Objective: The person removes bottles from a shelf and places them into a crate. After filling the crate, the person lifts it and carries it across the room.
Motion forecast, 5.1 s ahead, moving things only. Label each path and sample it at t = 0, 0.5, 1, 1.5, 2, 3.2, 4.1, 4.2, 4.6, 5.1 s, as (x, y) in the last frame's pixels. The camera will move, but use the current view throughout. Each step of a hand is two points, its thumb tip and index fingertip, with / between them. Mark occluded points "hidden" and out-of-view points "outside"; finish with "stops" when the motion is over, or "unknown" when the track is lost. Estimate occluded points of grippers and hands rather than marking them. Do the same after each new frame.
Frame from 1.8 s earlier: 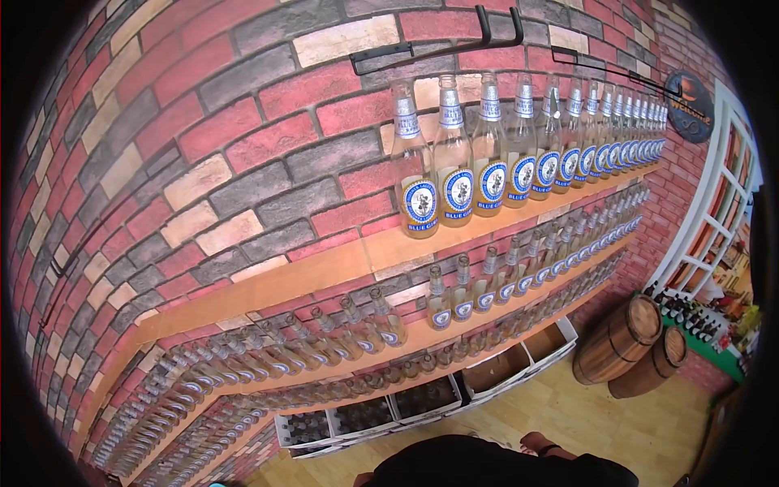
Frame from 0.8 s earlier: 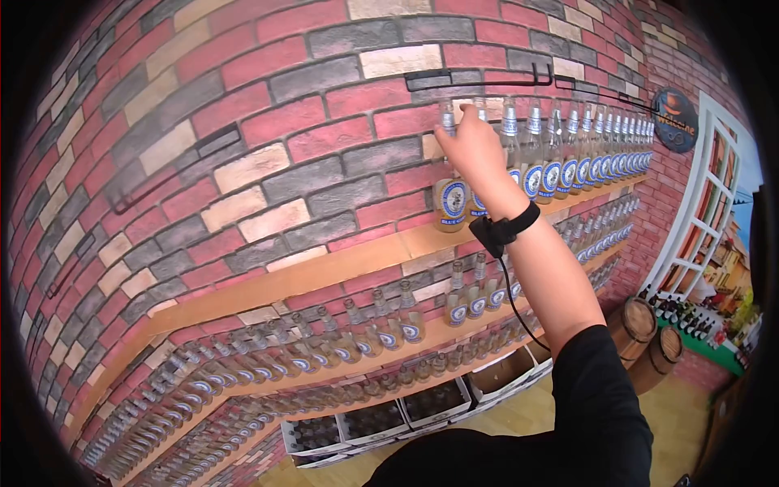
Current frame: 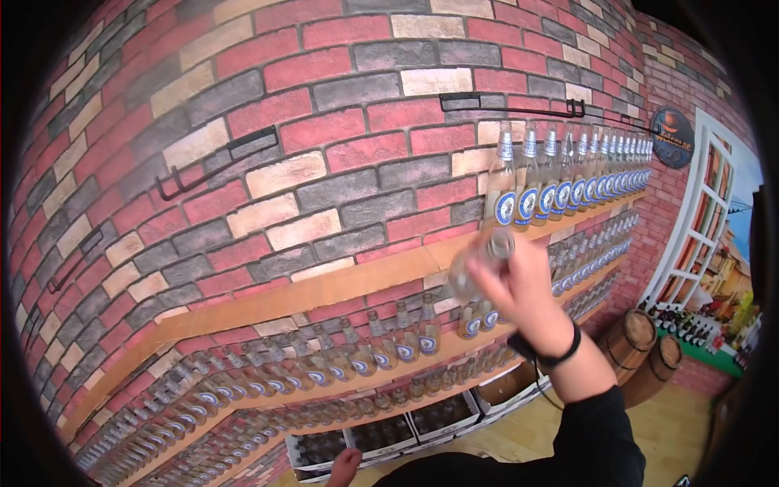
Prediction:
clear Blue Girl beer bottle: (478, 264) (411, 408) (357, 418) (355, 435) (380, 445) (453, 419) (451, 422) (453, 423) (449, 425) (445, 422)
clear Blue Girl beer bottle: (503, 185) (503, 185) (503, 185) (499, 190) (511, 249) (464, 392) (460, 407) (460, 405) stops
left hand: (358, 454)/(358, 457) (433, 439)/(411, 382) (385, 436)/(356, 407) (377, 444)/(351, 420) (397, 446)/(388, 426) (462, 413)/(460, 404) (459, 417)/(454, 410) (459, 418)/(455, 411) (458, 418)/(455, 413) (451, 415)/(452, 418)
right hand: (469, 263)/(477, 249) (413, 407)/(413, 390) (504, 198)/(514, 188) (491, 143)/(507, 144) (508, 210)/(519, 214) (467, 393)/(466, 388) (459, 405)/(458, 404) (459, 402)/(458, 403) (458, 399)/(457, 399) (464, 401)/(461, 394)

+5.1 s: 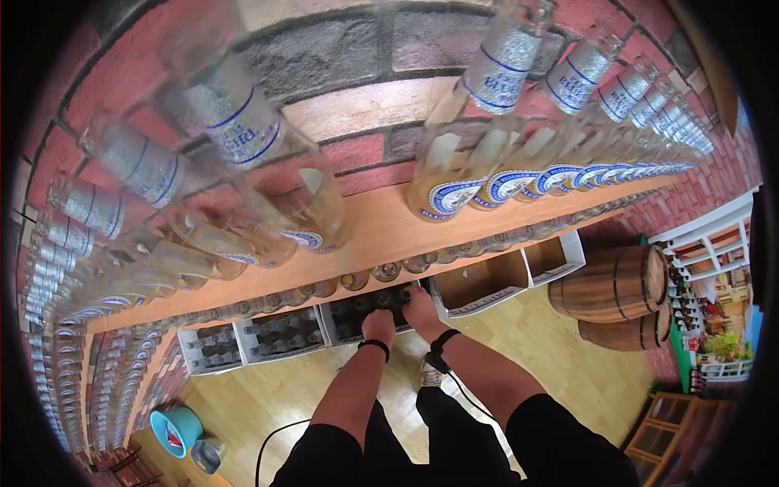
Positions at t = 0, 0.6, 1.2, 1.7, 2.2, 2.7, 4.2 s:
clear Blue Girl beer bottle: (469, 140) (469, 140) (462, 161) (446, 372) (414, 320) (405, 315) hidden
left hand: (386, 318)/(387, 322) (371, 383)/(367, 371) (295, 418)/(295, 406) (465, 406)/(445, 347) (421, 325)/(413, 299) (405, 341)/(398, 322) (571, 334)/(570, 298)
right hand: (408, 303)/(406, 288) (485, 315)/(489, 299) (496, 35)/(526, 25) (477, 425)/(498, 382) (418, 327)/(421, 313) (404, 314)/(406, 307) (671, 283)/(675, 262)

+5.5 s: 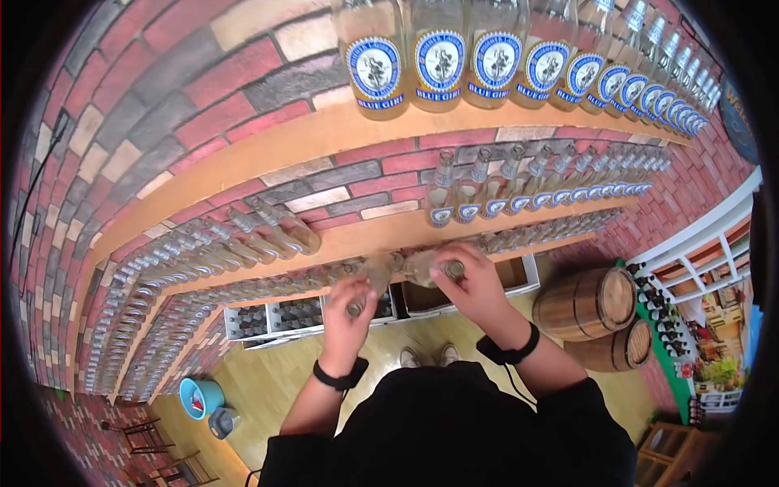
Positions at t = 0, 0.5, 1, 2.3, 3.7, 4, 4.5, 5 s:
clear Blue Girl beer bottle: (369, 282) (421, 300) (419, 298) hidden hidden hidden hidden hidden
clear Blue Girl beer bottle: (432, 268) (441, 293) (441, 292) hidden hidden hidden hidden hidden
clear Blue Girl beer bottle: (372, 51) (372, 51) (372, 51) (372, 51) (364, 35) (360, 55) (426, 296) (450, 297)
clear Blue Girl beer bottle: (437, 49) (437, 49) (437, 49) (437, 49) (432, 26) (439, 42) (512, 269) (470, 285)
left hand: (373, 294)/(368, 288) (427, 307)/(424, 301) (424, 297)/(421, 291) (391, 344)/(390, 337) outside outside (469, 289)/(453, 284) (464, 291)/(461, 289)
right hand: (434, 273)/(440, 261) (440, 299)/(442, 291) (437, 291)/(439, 283) (459, 324)/(462, 312) outside outside (531, 253)/(539, 238) (473, 285)/(475, 276)

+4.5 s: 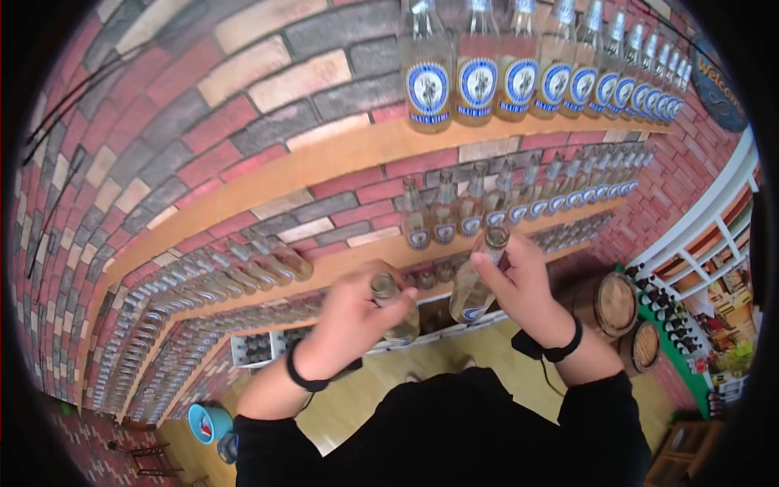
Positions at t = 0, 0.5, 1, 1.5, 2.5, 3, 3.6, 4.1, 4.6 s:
clear Blue Girl beer bottle: (397, 310) (441, 325) (441, 329) (435, 336) hidden hidden hidden hidden hidden
clear Blue Girl beer bottle: (477, 280) (462, 313) (458, 322) (462, 331) hidden hidden hidden hidden hidden
clear Blue Girl beer bottle: (415, 219) (415, 219) (415, 219) (415, 219) (415, 219) (417, 221) (413, 225) (392, 292) (401, 309)
clear Blue Girl beer bottle: (444, 213) (444, 213) (444, 213) (444, 213) (444, 213) (443, 215) (439, 220) (454, 275) (441, 302)
left hand: (412, 295)/(398, 292) (450, 309)/(447, 307) (448, 316)/(444, 312) (447, 323)/(443, 317) (425, 333)/(427, 323) (419, 197)/(399, 175) (414, 200)/(408, 199) (393, 277)/(389, 272) (408, 310)/(403, 302)
right hand: (473, 260)/(481, 245) (460, 303)/(462, 295) (453, 310)/(455, 303) (456, 317)/(458, 318) (465, 315)/(465, 305) (443, 188)/(457, 166) (434, 199)/(445, 192) (451, 261)/(458, 246) (437, 306)/(439, 298)

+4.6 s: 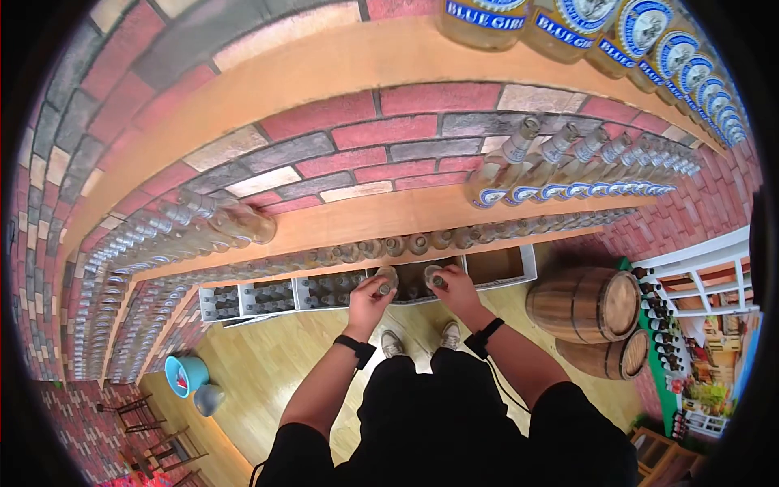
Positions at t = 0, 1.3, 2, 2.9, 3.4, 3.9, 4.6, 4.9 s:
clear Blue Girl beer bottle: (435, 279) (416, 276) (414, 274) hidden hidden hidden hidden hidden
clear Blue Girl beer bottle with torn neck foil: (484, 15) (484, 15) (484, 15) (484, 15) outside outside (312, 182) (396, 313)
clear Blue Girl beer bottle: (572, 19) (572, 19) (572, 19) (572, 19) outside outside (531, 140) (490, 294)
left hand: (394, 290)/(388, 278) (399, 280)/(395, 272) (394, 280)/(391, 272) (414, 302)/(416, 290) unknown
right hand: (430, 287)/(434, 276) (411, 276)/(414, 271) (409, 278)/(413, 268) (570, 268)/(579, 257) unknown

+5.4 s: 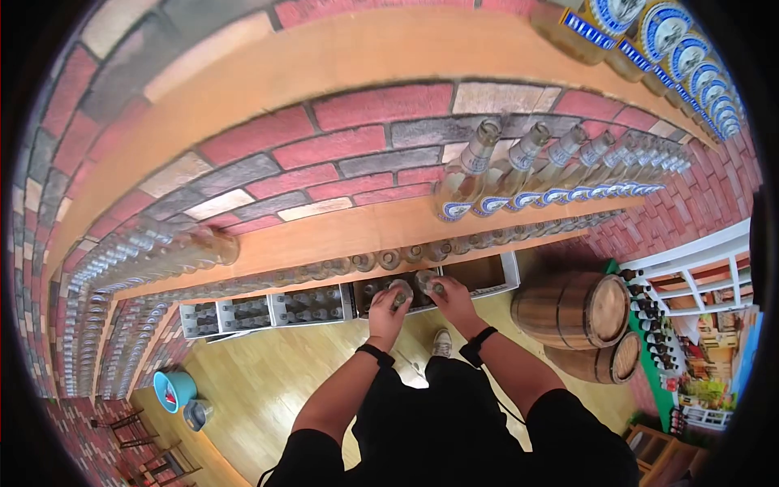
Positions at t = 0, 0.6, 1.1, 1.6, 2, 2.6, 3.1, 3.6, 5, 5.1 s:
clear Blue Girl beer bottle: (464, 178) (464, 178) (464, 178) (464, 178) (464, 178) (461, 181) (448, 188) (353, 308) (425, 314) (447, 304)
clear Blue Girl beer bottle: (504, 177) (504, 177) (504, 177) (504, 177) (504, 177) (501, 180) (491, 180) (495, 273) (470, 301) (482, 291)
left hand: (408, 302)/(401, 291) (412, 292)/(404, 282) (412, 289)/(405, 282) (410, 285)/(404, 278) (400, 334)/(401, 323) (502, 169)/(469, 134) (484, 175)/(469, 166) (344, 344)/(330, 324) (432, 326)/(425, 315) (457, 316)/(451, 305)
right hand: (429, 293)/(433, 281) (422, 286)/(425, 278) (421, 284)/(426, 279) (427, 280)/(430, 276) (458, 318)/(459, 310) (547, 181)/(564, 156) (518, 157)/(531, 148) (516, 303)/(527, 285) (474, 307)/(477, 300) (485, 298)/(489, 290)

